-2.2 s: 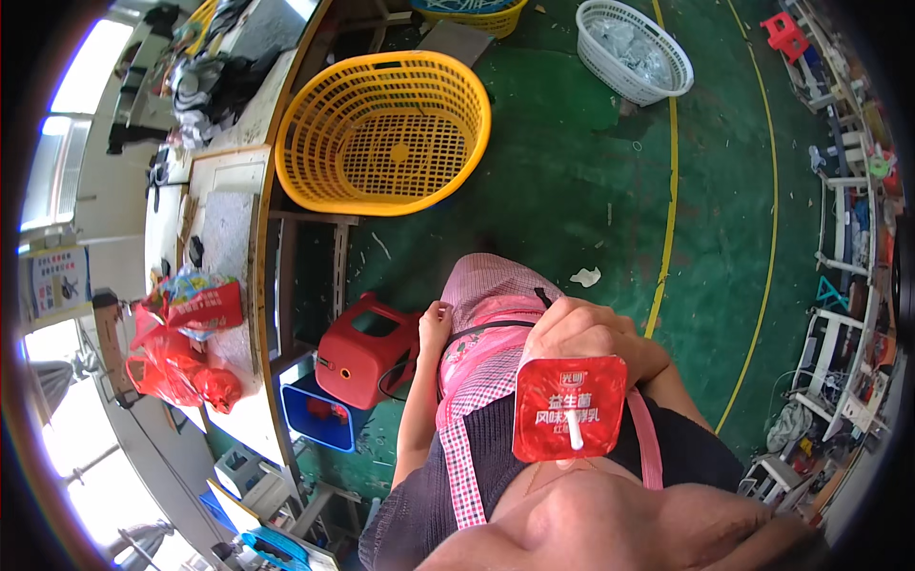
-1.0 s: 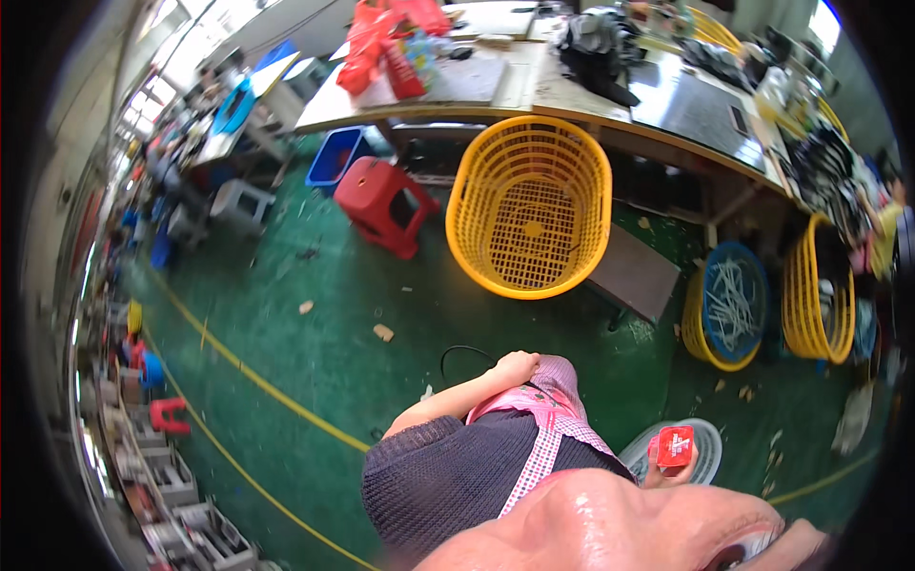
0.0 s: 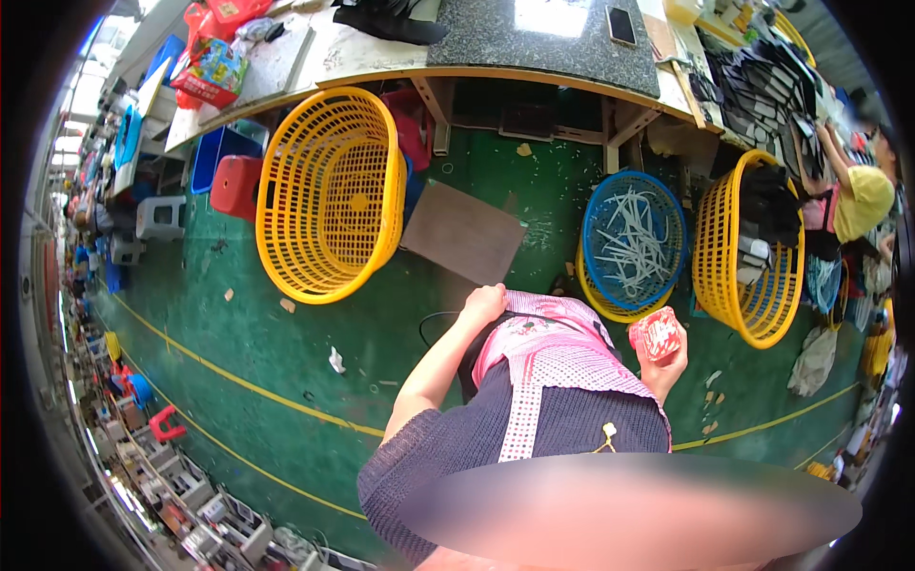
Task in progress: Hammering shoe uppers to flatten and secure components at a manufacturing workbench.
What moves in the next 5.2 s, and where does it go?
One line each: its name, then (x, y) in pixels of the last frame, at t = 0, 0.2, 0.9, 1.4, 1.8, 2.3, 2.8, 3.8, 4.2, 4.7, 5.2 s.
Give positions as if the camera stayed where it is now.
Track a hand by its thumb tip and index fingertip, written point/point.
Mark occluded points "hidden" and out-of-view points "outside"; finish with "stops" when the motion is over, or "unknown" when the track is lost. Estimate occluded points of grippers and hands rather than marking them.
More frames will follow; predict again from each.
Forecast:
red yogurt cup with straw: (656, 335) (674, 283) (577, 99) (549, 63) (528, 66) (547, 59) (556, 62) (530, 60) (522, 52) (524, 45) (523, 35)
brown-topped stool: (462, 233) (462, 233) (462, 233) (462, 233) (462, 233) (456, 264) (488, 264) hidden hidden hidden hidden
left hand: (509, 301)/(502, 295) (513, 298)/(506, 298) (520, 215)/(507, 218) (492, 204)/(483, 212) (503, 223)/(498, 219) (498, 255)/(491, 258) (536, 259)/(536, 258) (511, 200)/(509, 204) (493, 179)/(491, 185) (457, 183)/(449, 213) (450, 193)/(469, 212)
right hand: (636, 337)/(668, 315) (658, 292)/(681, 261) (569, 117)/(570, 85) (548, 76)/(543, 54) (530, 77)/(524, 59) (546, 70)/(547, 53) (556, 84)/(555, 53) (523, 73)/(525, 52) (518, 61)/(519, 45) (521, 54)/(522, 39) (520, 42)/(521, 28)

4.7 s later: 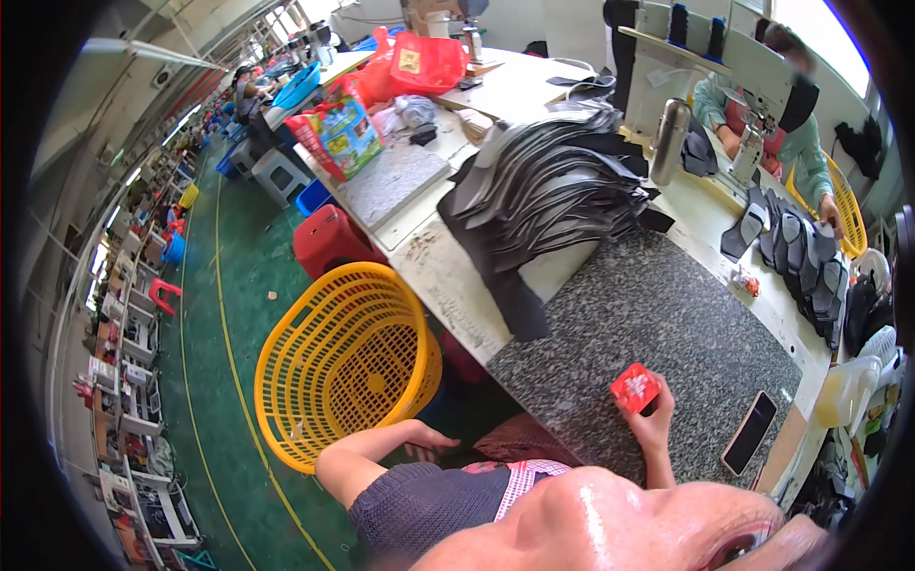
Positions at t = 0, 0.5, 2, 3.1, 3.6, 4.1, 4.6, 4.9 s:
red yogurt cup with straw: (635, 388) (647, 369) outside outside outside outside outside outside
left hand: (467, 447)/(444, 457) (450, 454)/(460, 473) (479, 270)/(448, 252) (479, 234)/(464, 236) (458, 203)/(459, 202) (451, 206)/(455, 211) (455, 212)/(461, 215) (463, 216)/(468, 219)
right hand: (620, 401)/(640, 377) (634, 381)/(653, 355) outside/(523, 552) outside outside outside outside outside

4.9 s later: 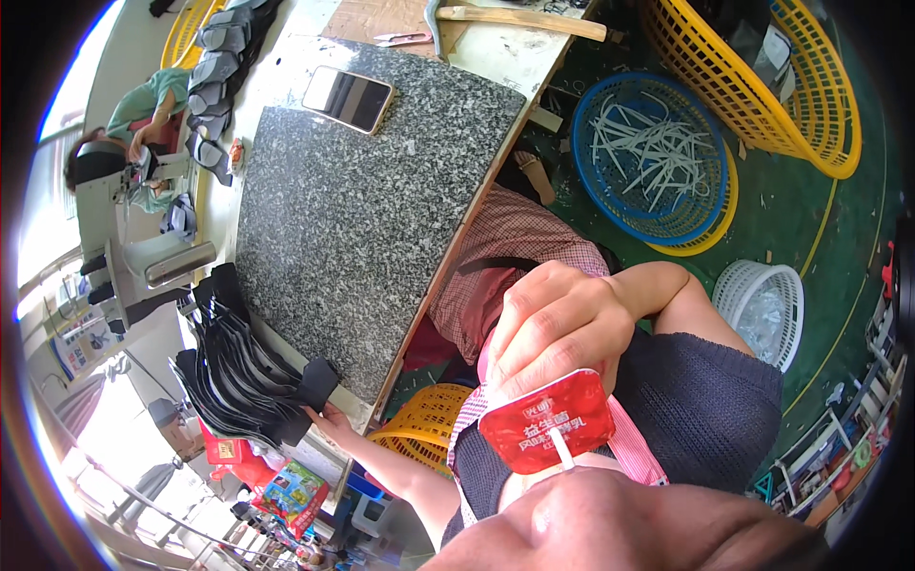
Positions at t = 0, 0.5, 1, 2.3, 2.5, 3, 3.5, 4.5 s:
red yogurt cup with straw: (548, 421) (426, 179) (382, 166) stops
left hand: (303, 409)/(307, 400) (328, 425)/(327, 441) (390, 309)/(361, 299) (391, 320)/(366, 293) (392, 317)/(367, 291) (388, 318)/(364, 291) (392, 317)/(368, 290) (402, 318)/(376, 294)
right hand: (554, 431)/(514, 391) (436, 216)/(423, 150) (521, 191)/(513, 177) (485, 139)/(479, 138) (498, 126)/(492, 128) (561, 137)/(563, 143) (538, 149)/(531, 151) (537, 206)/(547, 207)

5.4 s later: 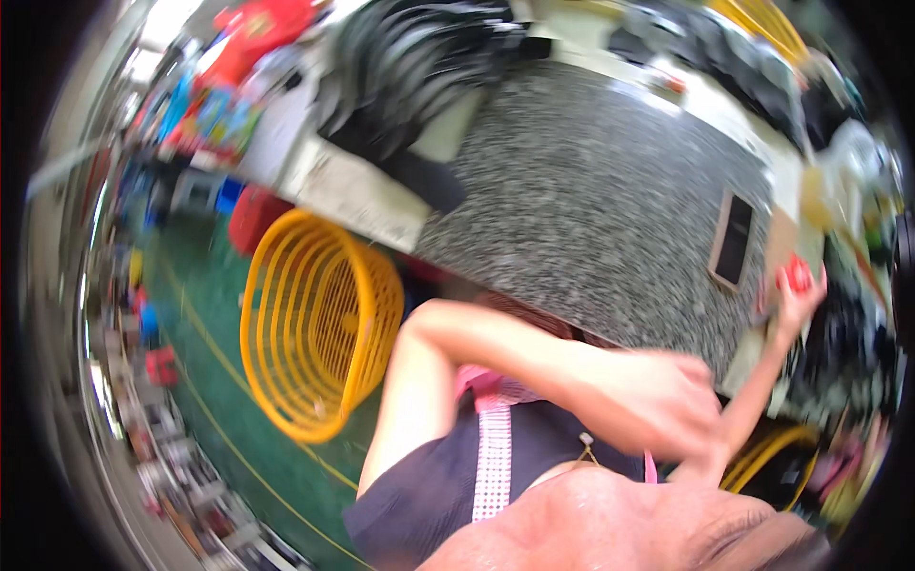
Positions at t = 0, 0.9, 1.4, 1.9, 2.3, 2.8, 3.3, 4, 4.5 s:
large stack of grey and black shoe uppers: (407, 64) (407, 64) (421, 82) (426, 80) (433, 76) (432, 81) (483, 108) (488, 94) (462, 96)
smaller stack of grey and black shoe uppers: (499, 21) (499, 21) (499, 21) (499, 21) (499, 21) (499, 21) (499, 21) (499, 21) (419, 40)
single grey and black shoe upper: (417, 174) (436, 198) (419, 205) (465, 174) (468, 157) (481, 142) hidden hidden hidden
left hand: (662, 459)/(683, 451) (468, 162)/(480, 104) (405, 76)/(387, 17) (407, 74)/(384, 10) (309, 51)/(338, 44) (343, 67)/(383, 60) (427, 176)/(462, 170) (549, 224)/(543, 185) (415, 94)/(403, 47)
right hand: (783, 270)/(819, 266) (494, 175)/(496, 152) (452, 223)/(462, 192) (565, 149)/(516, 137) (485, 140)/(514, 144) (445, 85)/(478, 94) (510, 32)/(511, 32) (437, 78)/(424, 19) (476, 86)/(460, 22)

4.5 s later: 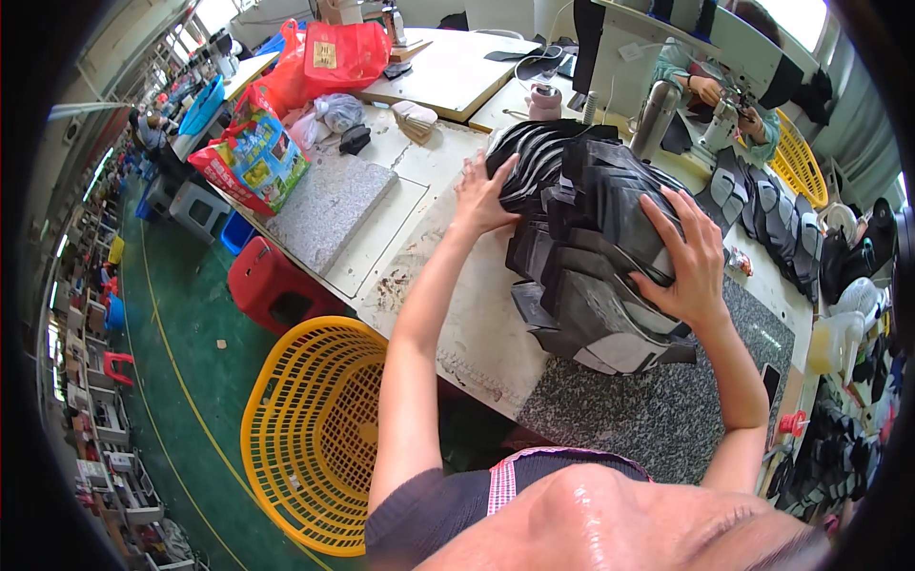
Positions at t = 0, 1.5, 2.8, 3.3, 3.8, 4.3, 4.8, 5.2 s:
large stack of grey and black shoe uppers: (603, 264) (645, 316) (619, 200) stops
smaller stack of grey and black shoe uppers: (532, 154) (562, 385) (577, 330) (579, 329) (576, 303) (585, 312) stops
single grey and black shoe upper: hidden hidden (643, 363) (629, 376) (586, 395) (638, 461) (640, 445) (729, 462)
small red and white snack wrapper: (738, 261) (738, 261) (738, 261) (738, 261) (738, 261) (738, 261) (720, 241) (804, 318)
left hand: (511, 213)/(516, 157) (650, 414)/(651, 368) (640, 397)/(635, 363) (629, 390)/(622, 378) (611, 420)/(621, 403) (618, 473)/(641, 449) (647, 441)/(666, 422) (728, 483)/(752, 485)
right hand: (638, 272)/(651, 200) (688, 344)/(689, 303) (669, 297)/(676, 265) (625, 366)/(626, 350) (594, 322)/(607, 314) (714, 277)/(716, 274) (725, 252)/(723, 244) (807, 324)/(805, 329)

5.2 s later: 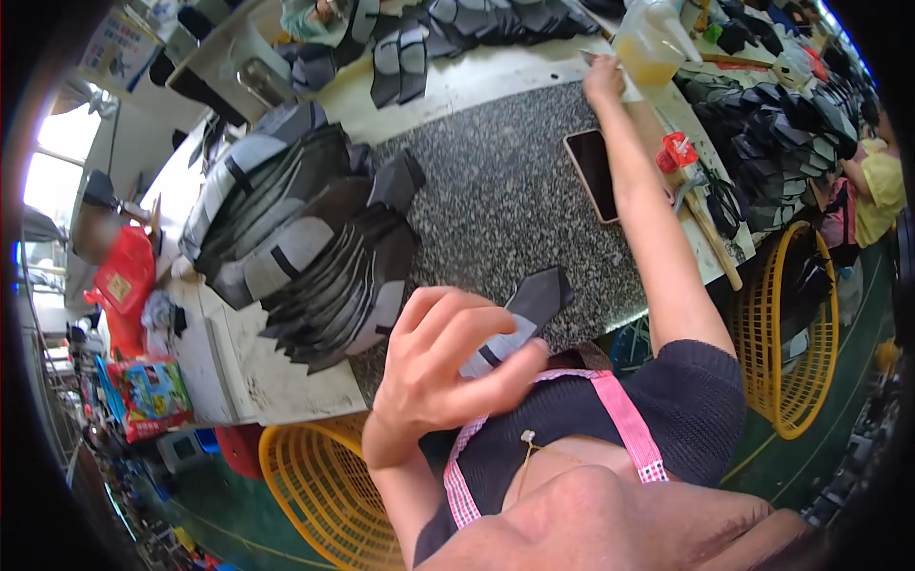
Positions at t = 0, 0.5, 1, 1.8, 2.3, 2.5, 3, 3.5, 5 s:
single grey and black shoe upper: (503, 331) (503, 331) (502, 339) (533, 353) (543, 349) (540, 352) (540, 357) (536, 356) (547, 347)
wooden-handled metal hammer: (703, 226) (703, 226) (684, 201) (611, 307) (620, 282) (608, 293) (603, 305) (594, 310) (600, 297)
left hand: (521, 355)/(536, 347) (602, 407)/(599, 410) (523, 318)/(499, 279) (566, 324)/(560, 292) (551, 312)/(559, 300) (551, 316)/(559, 303) (553, 324)/(553, 314) (552, 329)/(551, 317) (549, 333)/(554, 319)
right hand: (597, 58)/(604, 63) (612, 73)/(621, 50) (687, 220)/(694, 202) (617, 325)/(617, 315) (616, 307)/(619, 299) (615, 315)/(621, 307) (614, 327)/(611, 313) (609, 325)/(609, 311) (614, 317)/(615, 306)

